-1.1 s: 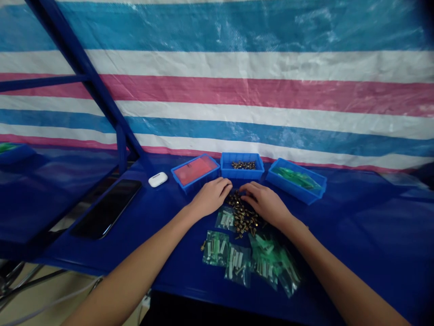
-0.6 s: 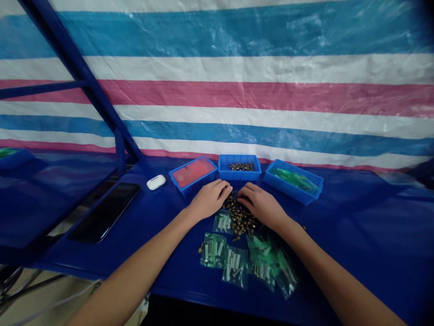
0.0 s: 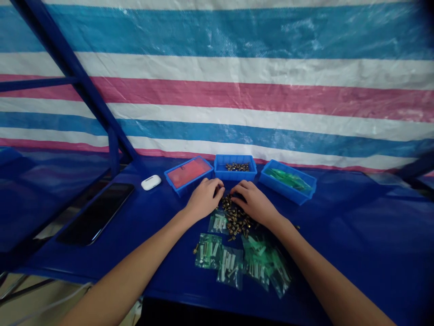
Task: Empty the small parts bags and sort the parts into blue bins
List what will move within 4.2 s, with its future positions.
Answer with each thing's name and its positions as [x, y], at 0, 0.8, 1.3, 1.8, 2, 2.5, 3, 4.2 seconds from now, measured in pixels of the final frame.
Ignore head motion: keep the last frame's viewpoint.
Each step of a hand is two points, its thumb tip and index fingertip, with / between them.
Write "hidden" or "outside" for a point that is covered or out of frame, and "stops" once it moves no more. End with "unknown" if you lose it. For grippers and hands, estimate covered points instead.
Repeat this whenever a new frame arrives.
left hand: [223, 189]/[223, 189] [231, 192]/[236, 189] [234, 195]/[233, 190] [222, 185]/[227, 182] [219, 187]/[225, 183] [221, 189]/[225, 185] [225, 190]/[228, 188] [220, 184]/[224, 181]
right hand: [233, 197]/[230, 194] [236, 192]/[235, 182] [235, 192]/[232, 192] [239, 169]/[239, 163] [234, 196]/[224, 194] [240, 198]/[239, 200] [242, 196]/[240, 196] [236, 172]/[235, 168]

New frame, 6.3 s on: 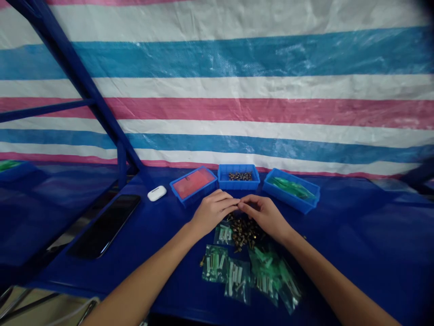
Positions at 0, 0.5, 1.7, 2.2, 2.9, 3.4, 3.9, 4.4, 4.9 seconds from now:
small green zip bag with white label: [215, 264] [215, 264] [215, 264] [215, 264] [215, 264] [215, 264] [215, 264] [212, 261] [217, 239]
small green zip bag with white label: [238, 279] [238, 279] [238, 279] [238, 279] [238, 279] [238, 279] [238, 279] [235, 269] [234, 237]
crumpled green plastic bags: [265, 271] [265, 271] [265, 271] [265, 271] [265, 271] [265, 271] [265, 271] [255, 253] [247, 238]
small green zip bag with white label: [290, 292] [290, 292] [290, 292] [290, 292] [290, 292] [290, 292] [290, 292] [285, 269] [281, 253]
pile of small brass and black parts: [244, 231] [244, 231] [244, 231] [244, 231] [244, 231] [244, 231] [244, 231] [241, 227] [238, 216]
left hand: [238, 208]/[242, 202] [229, 198]/[230, 184] [226, 194]/[227, 195] [238, 207]/[238, 198] [241, 205]/[242, 198] [226, 189]/[232, 184] [229, 202]/[230, 202] [229, 198]/[231, 199] [234, 202]/[241, 204]
right hand: [240, 204]/[236, 206] [240, 186]/[240, 189] [247, 212]/[243, 212] [242, 201]/[239, 203] [241, 201]/[236, 207] [241, 200]/[240, 202] [246, 218]/[243, 212] [238, 291]/[219, 255] [238, 248]/[227, 224]

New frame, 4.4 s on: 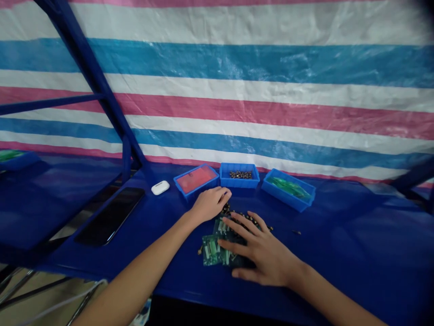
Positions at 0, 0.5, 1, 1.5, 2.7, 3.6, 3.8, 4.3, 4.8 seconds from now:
small green zip bag with white label: [213, 251] [218, 231] [217, 232] [217, 232] [230, 224] [230, 219] [230, 219] [230, 219] hidden
small green zip bag with white label: [235, 258] [234, 230] [236, 232] [236, 232] [239, 228] stops
crumpled green plastic bags: [254, 244] [246, 231] [257, 223] [257, 223] [242, 198] [300, 184] [296, 188] stops
small green zip bag with white label: [280, 259] [277, 246] [275, 235] [286, 232] [254, 227] stops
pile of small brass and black parts: [241, 220] [239, 210] [241, 212] [241, 212] [233, 202] [241, 203] stops
left hand: [231, 193]/[232, 195] [236, 197]/[242, 200] [233, 205]/[232, 207] [221, 217]/[224, 206] [248, 217]/[242, 194] [239, 198]/[240, 194] [240, 201]/[241, 194] [231, 192]/[234, 191] [239, 202]/[241, 195]
right hand: [237, 276]/[220, 244] [238, 240]/[228, 217] [283, 226]/[273, 213] [293, 220]/[287, 218] [248, 203]/[246, 200] [310, 183]/[308, 182] [308, 183]/[306, 183] [272, 208]/[260, 205] [256, 202]/[257, 198]

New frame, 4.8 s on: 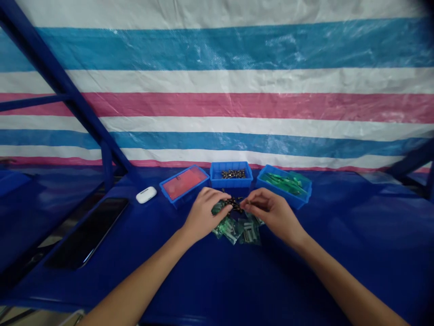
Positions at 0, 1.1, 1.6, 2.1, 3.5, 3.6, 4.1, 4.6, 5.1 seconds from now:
left hand: [230, 206]/[231, 199] [216, 195]/[221, 189] [221, 201]/[223, 197] [226, 205]/[229, 197] [230, 210]/[234, 193] [222, 201]/[223, 183] [214, 193]/[214, 185] [213, 191]/[215, 186] [211, 190]/[214, 186]
right hand: [247, 206]/[249, 201] [237, 179]/[238, 183] [239, 198]/[238, 200] [240, 205]/[235, 198] [233, 206]/[233, 212] [231, 191]/[232, 193] [227, 194]/[220, 192] [231, 192]/[226, 191] [228, 190]/[224, 191]

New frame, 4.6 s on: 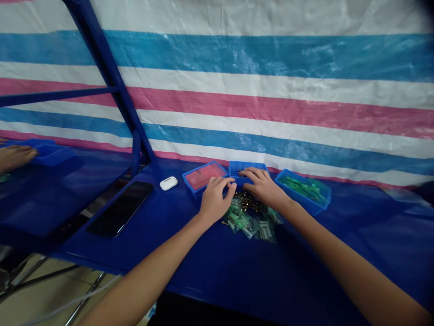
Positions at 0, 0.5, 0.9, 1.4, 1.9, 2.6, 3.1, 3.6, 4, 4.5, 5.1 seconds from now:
left hand: [235, 185]/[236, 182] [232, 185]/[235, 182] [254, 200]/[257, 209] [254, 205]/[253, 205] [255, 207]/[252, 214] [231, 185]/[234, 190] [231, 191]/[232, 194] [235, 193]/[235, 197] [239, 193]/[240, 198] [252, 204]/[249, 194] [243, 190]/[245, 188]
right hand: [248, 190]/[243, 188] [247, 187]/[242, 188] [258, 202]/[256, 201] [257, 206]/[254, 203] [256, 210]/[252, 206] [254, 185]/[256, 187] [254, 207]/[255, 205] [253, 210]/[256, 207] [253, 204]/[252, 203] [253, 205]/[244, 197] [252, 197]/[247, 196]

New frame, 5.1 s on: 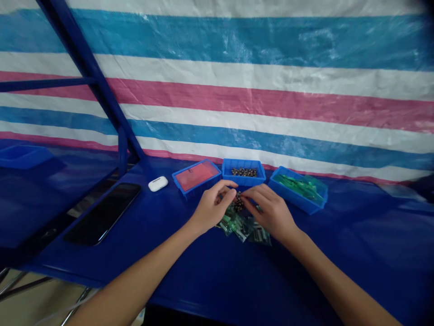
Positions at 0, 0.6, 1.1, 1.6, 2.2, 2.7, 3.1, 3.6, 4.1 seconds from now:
left hand: [235, 190]/[237, 187] [226, 188]/[227, 196] [231, 191]/[232, 191] [233, 194]/[233, 188] [234, 195]/[237, 191] [242, 204]/[242, 198] [240, 202]/[241, 198] [236, 206]/[240, 204] [235, 204]/[237, 206]
right hand: [245, 197]/[239, 195] [249, 203]/[249, 203] [249, 204]/[248, 198] [245, 203]/[246, 201] [246, 201]/[238, 200] [246, 197]/[244, 198] [246, 199]/[242, 203] [244, 203]/[241, 208] [245, 207]/[240, 209]

